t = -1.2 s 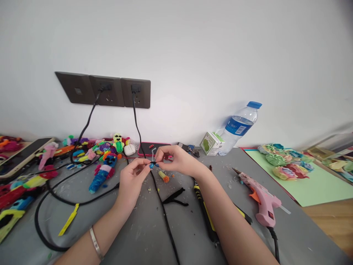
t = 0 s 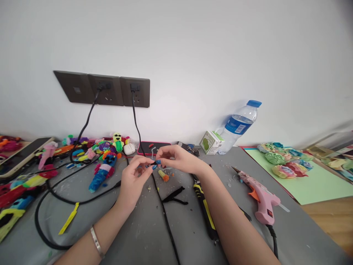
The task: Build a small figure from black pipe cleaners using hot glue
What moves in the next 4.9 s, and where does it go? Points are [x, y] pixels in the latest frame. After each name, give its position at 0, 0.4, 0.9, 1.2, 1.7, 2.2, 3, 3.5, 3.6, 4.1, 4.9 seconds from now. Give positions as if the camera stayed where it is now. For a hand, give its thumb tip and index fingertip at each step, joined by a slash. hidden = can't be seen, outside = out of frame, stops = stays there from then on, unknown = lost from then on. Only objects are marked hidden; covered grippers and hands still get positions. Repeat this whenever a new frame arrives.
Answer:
short black pipe cleaner piece: [154, 163] [155, 163] [156, 164] [155, 164] [156, 165] [154, 164] [160, 167] stops
thin black pipe cleaner piece: [180, 202] [180, 202] [180, 202] [180, 202] [180, 202] [181, 202] [186, 176] [177, 171] [177, 171] [177, 173] [169, 165]
left hand: [153, 165]/[153, 163] [152, 165]/[152, 166] [154, 166]/[154, 167] [152, 165]/[153, 166] [153, 167]/[153, 168] [153, 166]/[152, 165] [157, 170]/[157, 169] [158, 170]/[159, 168] [158, 170]/[159, 168] [158, 170]/[158, 168] [160, 167]/[155, 167]
right hand: [157, 163]/[158, 165] [158, 164]/[157, 164] [158, 164]/[157, 164] [159, 164]/[158, 163] [164, 167]/[164, 170] [175, 204]/[173, 197] [178, 172]/[173, 172] [166, 167]/[165, 167] [166, 168]/[165, 167] [164, 170]/[164, 170] [165, 166]/[164, 167]

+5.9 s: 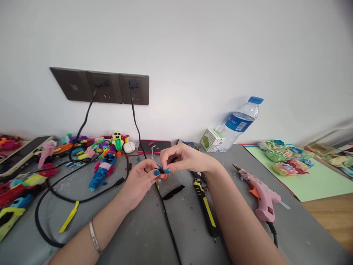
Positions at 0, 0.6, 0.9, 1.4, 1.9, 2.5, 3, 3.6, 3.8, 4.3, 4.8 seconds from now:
short black pipe cleaner piece: [161, 170] [163, 170] [159, 164] [156, 164] [163, 169] [155, 161] [155, 160] [154, 159] [155, 160] [158, 162] [159, 163]
thin black pipe cleaner piece: [173, 160] [165, 160] [172, 160] [165, 159] [163, 159] [163, 160] [163, 160] [163, 164] [163, 164] [166, 167] [167, 168]
pink hot glue gun: [261, 191] [261, 191] [261, 191] [261, 191] [261, 191] [261, 191] [261, 191] [261, 191] [260, 191] [259, 190] [291, 161]
left hand: [161, 169]/[157, 170] [165, 171]/[163, 169] [163, 166]/[159, 168] [161, 164]/[158, 167] [165, 169]/[163, 173] [157, 165]/[154, 162] [152, 163]/[152, 162] [150, 162]/[153, 161] [150, 163]/[153, 162] [153, 165]/[157, 164] [153, 165]/[156, 165]
right hand: [163, 172]/[166, 171] [166, 162]/[168, 161] [163, 168]/[164, 166] [165, 161]/[164, 159] [163, 164]/[163, 162] [163, 166]/[165, 161] [162, 165]/[166, 161] [172, 175]/[175, 168] [201, 176]/[209, 181] [249, 192]/[270, 217] [281, 174]/[272, 171]

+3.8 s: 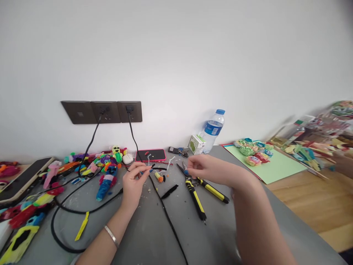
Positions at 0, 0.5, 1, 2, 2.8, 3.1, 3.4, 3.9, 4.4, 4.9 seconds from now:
short black pipe cleaner piece: [153, 166] [155, 167] [156, 168] [160, 171] [162, 173] stops
thin black pipe cleaner piece: [159, 169] [162, 171] [163, 171] [167, 176] [169, 178] stops
pink hot glue gun: [234, 180] [236, 180] [245, 154] [190, 165] stops
left hand: [149, 169]/[151, 168] [151, 170]/[154, 169] [151, 171]/[154, 170] [156, 173]/[158, 173] [159, 174]/[161, 175] stops
right hand: [188, 173]/[194, 176] [229, 183]/[245, 199] [239, 164]/[237, 163] [193, 169]/[188, 181] [192, 170]/[190, 183] [192, 170]/[191, 184] stops

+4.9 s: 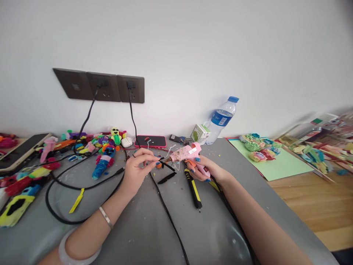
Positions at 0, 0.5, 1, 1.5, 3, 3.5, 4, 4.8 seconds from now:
pink hot glue gun: [189, 155] [190, 154] [190, 155] [192, 152] [193, 150] [193, 150] [193, 150] [200, 145]
right hand: [193, 159]/[192, 172] [194, 159]/[193, 172] [193, 159]/[193, 172] [196, 156]/[195, 169] [198, 153]/[195, 167] [198, 153]/[196, 166] [198, 153]/[196, 166] [206, 148]/[198, 160]

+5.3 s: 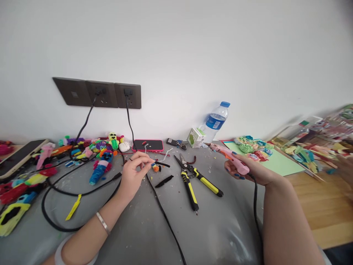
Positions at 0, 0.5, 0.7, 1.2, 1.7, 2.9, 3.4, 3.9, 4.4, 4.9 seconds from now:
short black pipe cleaner piece: [156, 162] [156, 163] [156, 163] [158, 165] [161, 168] [164, 172] [164, 173] [165, 174] [162, 169] [164, 172]
thin black pipe cleaner piece: [163, 164] [164, 165] [164, 166] [165, 168] [167, 170] stops
pink hot glue gun: [230, 158] [221, 162] [222, 162] stops
left hand: [151, 161]/[154, 163] [151, 161]/[154, 165] [152, 162]/[155, 165] [154, 163]/[156, 166] [156, 166]/[159, 169] [159, 171]/[163, 174] [161, 172]/[163, 175] [161, 173]/[164, 177] [158, 169]/[161, 171] [160, 171]/[162, 175]
right hand: [228, 154]/[231, 169] [220, 158]/[232, 173] [220, 160]/[235, 175] [212, 147]/[213, 159] [171, 172]/[169, 173] [171, 167]/[168, 171] stops

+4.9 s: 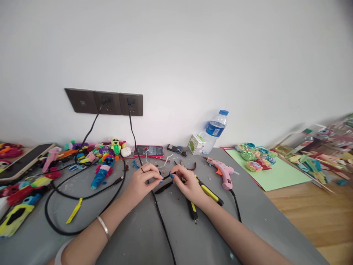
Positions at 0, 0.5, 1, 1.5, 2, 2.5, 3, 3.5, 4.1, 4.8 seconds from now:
short black pipe cleaner piece: [164, 178] [163, 176] [163, 176] [164, 178] [165, 179] [164, 179] [165, 182] [169, 187] [169, 185] [167, 184]
thin black pipe cleaner piece: [167, 177] [167, 175] [167, 176] [167, 177] [168, 178] [168, 179] [169, 180] [171, 189] [172, 185] [171, 184]
left hand: [159, 177]/[162, 180] [158, 176]/[161, 177] [159, 176]/[161, 177] [159, 177]/[162, 180] [161, 178]/[163, 181] [161, 178]/[163, 181] [162, 180]/[164, 184] [167, 189]/[170, 195] [166, 185]/[168, 187] [165, 185]/[166, 183]
right hand: [172, 174]/[171, 177] [172, 173]/[170, 176] [173, 175]/[170, 177] [172, 175]/[170, 177] [172, 175]/[170, 177] [172, 175]/[170, 177] [171, 175]/[170, 178] [172, 186]/[171, 188] [175, 183]/[174, 185] [174, 181]/[172, 182]

